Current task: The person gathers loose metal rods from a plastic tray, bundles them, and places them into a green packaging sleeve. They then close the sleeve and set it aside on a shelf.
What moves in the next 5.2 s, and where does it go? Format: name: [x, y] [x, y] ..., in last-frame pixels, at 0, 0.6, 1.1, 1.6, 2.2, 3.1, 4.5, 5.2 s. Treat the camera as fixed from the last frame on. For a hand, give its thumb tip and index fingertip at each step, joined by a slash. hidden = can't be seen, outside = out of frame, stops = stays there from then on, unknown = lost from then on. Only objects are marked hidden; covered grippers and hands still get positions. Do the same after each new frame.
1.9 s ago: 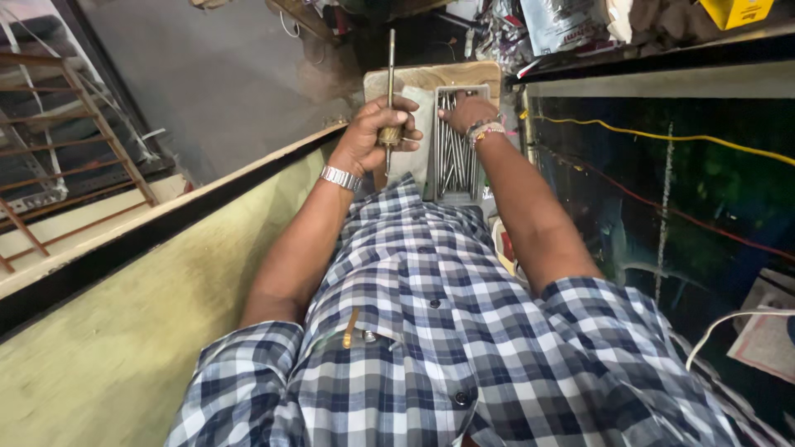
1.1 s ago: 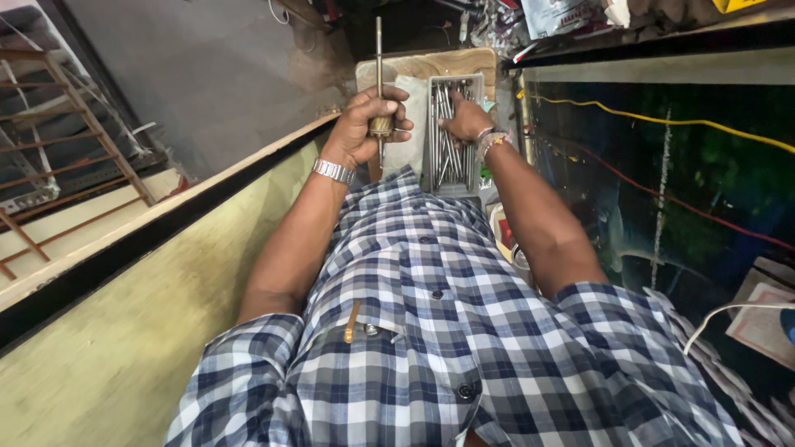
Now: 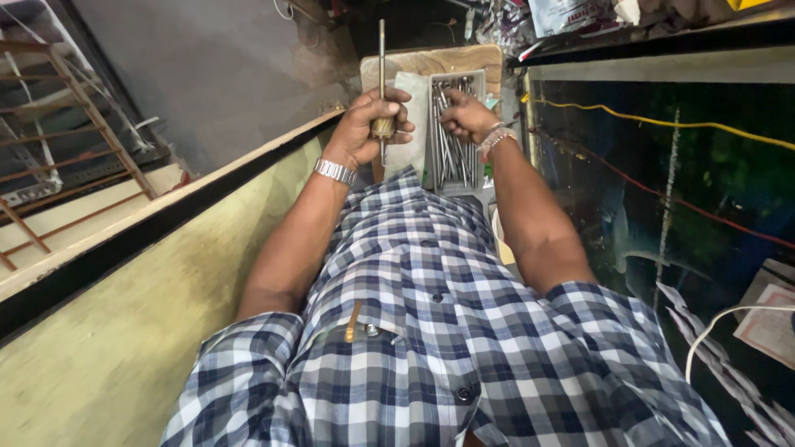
motor rotor with steel shaft: [383, 125] [383, 123] [382, 126] [381, 128] [378, 131] [372, 127] [401, 137] [459, 146]
single steel rod: hidden hidden hidden hidden hidden hidden [505, 121] [488, 101]
left hand: [394, 108]/[405, 99] [392, 103]/[403, 94] [392, 109]/[403, 100] [391, 112]/[403, 102] [387, 114]/[398, 105] [381, 109]/[392, 100] [413, 119]/[429, 101] [475, 131]/[494, 121]
right hand: [442, 120]/[439, 94] [453, 115]/[454, 89] [447, 124]/[462, 90] [444, 119]/[460, 82] [451, 122]/[460, 94] [438, 120]/[467, 99] [529, 72]/[534, 69] [507, 37]/[506, 41]

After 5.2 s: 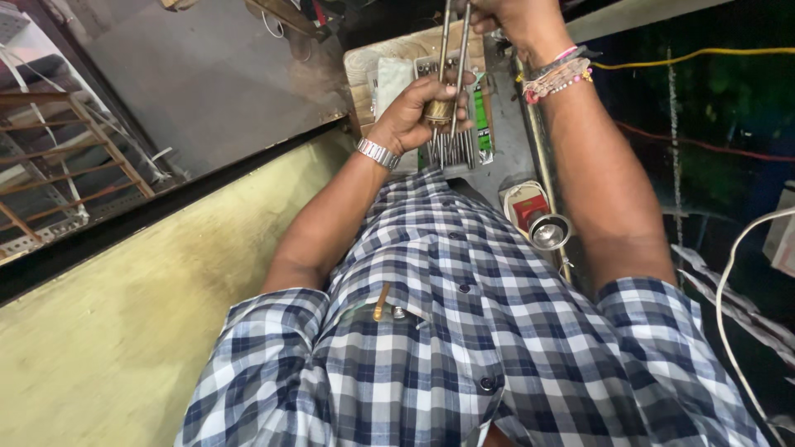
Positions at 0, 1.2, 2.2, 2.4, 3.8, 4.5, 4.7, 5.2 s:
motor rotor with steel shaft: [439, 110] [434, 124] [431, 123] [439, 143] hidden hidden hidden hidden
single steel rod: [462, 62] [447, 86] [443, 87] [450, 105] hidden hidden hidden hidden
left hand: [451, 92]/[470, 80] [443, 102]/[456, 84] [441, 99]/[452, 82] [449, 119]/[462, 104] outside [429, 124]/[422, 114] stops
right hand: outside/[473, 0] [455, 154]/[446, 152] [453, 168]/[450, 154] [452, 168]/[449, 162] [468, 140]/[474, 128] [429, 89]/[448, 58] [430, 90]/[446, 64] [429, 73]/[441, 66]

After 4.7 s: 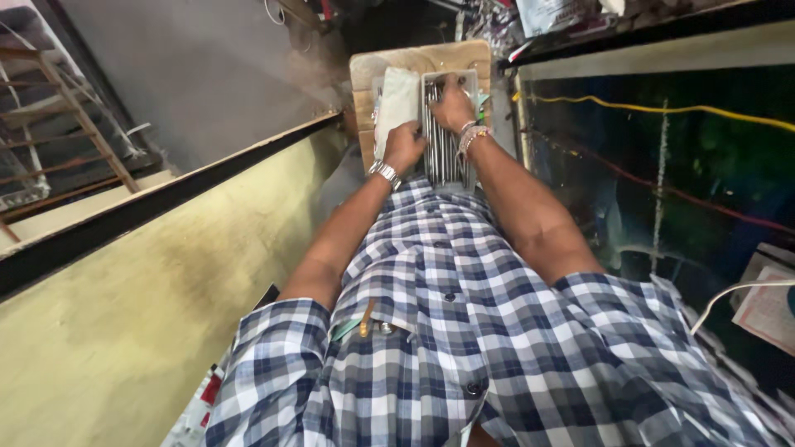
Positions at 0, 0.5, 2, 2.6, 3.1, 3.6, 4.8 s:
bundle of steel rods: hidden hidden [462, 128] [487, 84] [502, 94] [475, 121] [465, 87]
left hand: [425, 138]/[420, 127] [423, 139]/[420, 127] [418, 140]/[414, 123] [407, 55]/[475, 62] [450, 107]/[484, 119] [474, 174]/[480, 158] [462, 135]/[479, 104]
right hand: [432, 103]/[450, 79] [432, 87]/[445, 80] [452, 99]/[462, 96] [455, 81]/[483, 51] [486, 68]/[498, 63] [455, 105]/[460, 89] [491, 59]/[490, 33]

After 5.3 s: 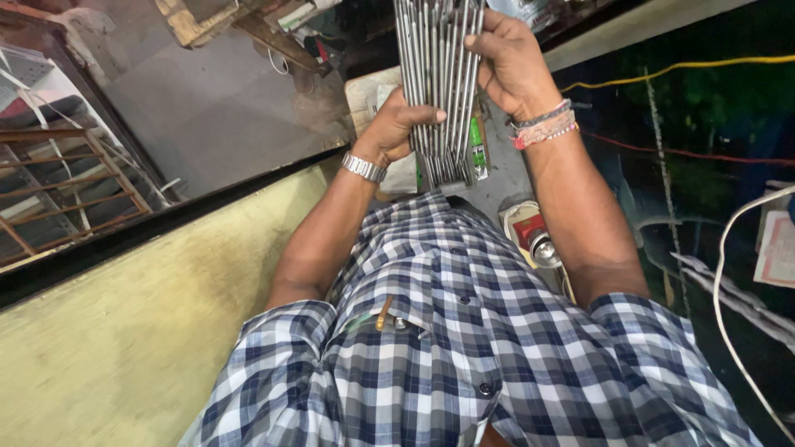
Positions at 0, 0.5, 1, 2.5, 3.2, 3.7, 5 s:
bundle of steel rods: [441, 77] [440, 83] [444, 89] [352, 115] [349, 113] [344, 108] [399, 100]
left hand: [441, 117]/[446, 86] [442, 126]/[450, 93] [447, 130]/[457, 102] [378, 136]/[375, 127] [374, 134]/[371, 125] [370, 134]/[367, 125] [420, 123]/[425, 110]
right hand: [466, 41]/[453, 20] [456, 51]/[454, 23] [460, 66]/[458, 28] [429, 122]/[425, 105] [422, 122]/[425, 103] [423, 120]/[424, 108] [423, 63]/[433, 62]

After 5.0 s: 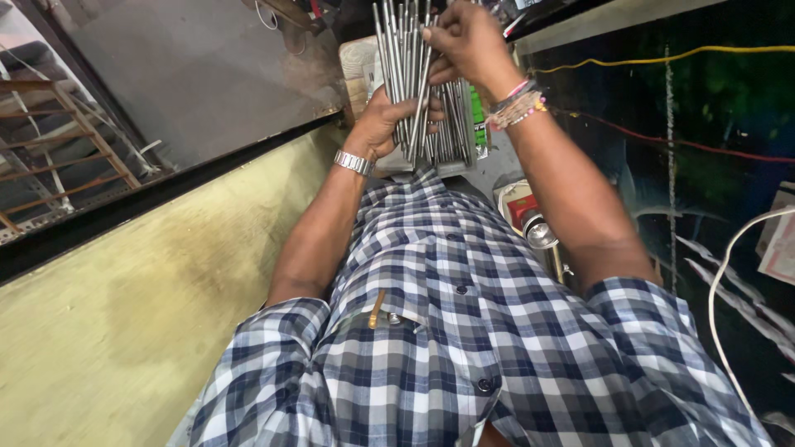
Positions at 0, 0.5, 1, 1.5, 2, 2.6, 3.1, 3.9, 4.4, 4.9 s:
bundle of steel rods: [400, 72] [384, 83] [363, 82] [357, 66] [363, 59] [361, 70] [353, 77] [357, 81] stops
single steel rod: [421, 89] [412, 101] [390, 95] [385, 81] [392, 78] [390, 87] [382, 93] [385, 97] stops
pair of steel rods: hidden hidden hidden hidden hidden hidden hidden [446, 127] [445, 140] [469, 74]
left hand: [421, 100]/[427, 85] [409, 111]/[409, 94] [388, 113]/[387, 92] [382, 96]/[382, 80] [387, 90]/[388, 76] [386, 104]/[388, 90] [377, 111]/[378, 94] [379, 111]/[382, 99] stops
right hand: [428, 31]/[439, 31] [413, 55]/[428, 46] [427, 81]/[433, 77] [425, 77]/[439, 75] [431, 85]/[427, 75] [424, 83]/[432, 80] [422, 91]/[426, 79] [453, 97]/[451, 92] [439, 123]/[441, 111] [461, 81]/[458, 69]

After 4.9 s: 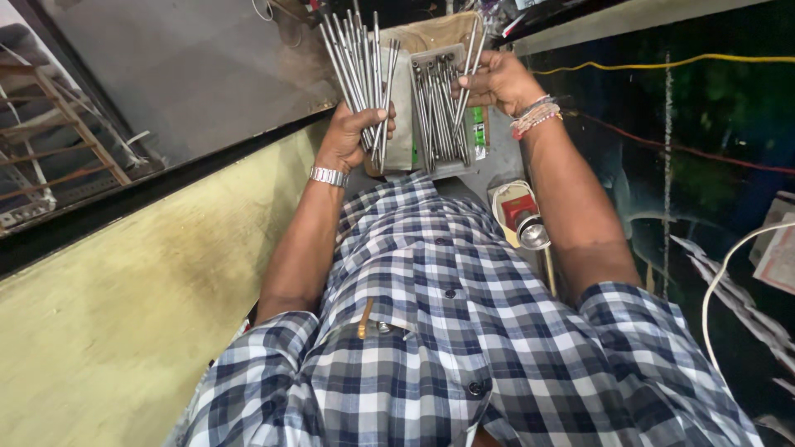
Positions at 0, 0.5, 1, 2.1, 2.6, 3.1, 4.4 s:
bundle of steel rods: [361, 82] [359, 83] [357, 76] [369, 78] [376, 71] [372, 68] [375, 76]
single steel rod: [388, 99] [387, 100] [385, 94] [395, 96] [403, 89] stops
right hand: [462, 81]/[459, 69] [439, 107]/[436, 98] [438, 83]/[429, 74] [442, 136]/[460, 108] [436, 138]/[457, 103] [432, 146]/[446, 108] [473, 111]/[467, 105]

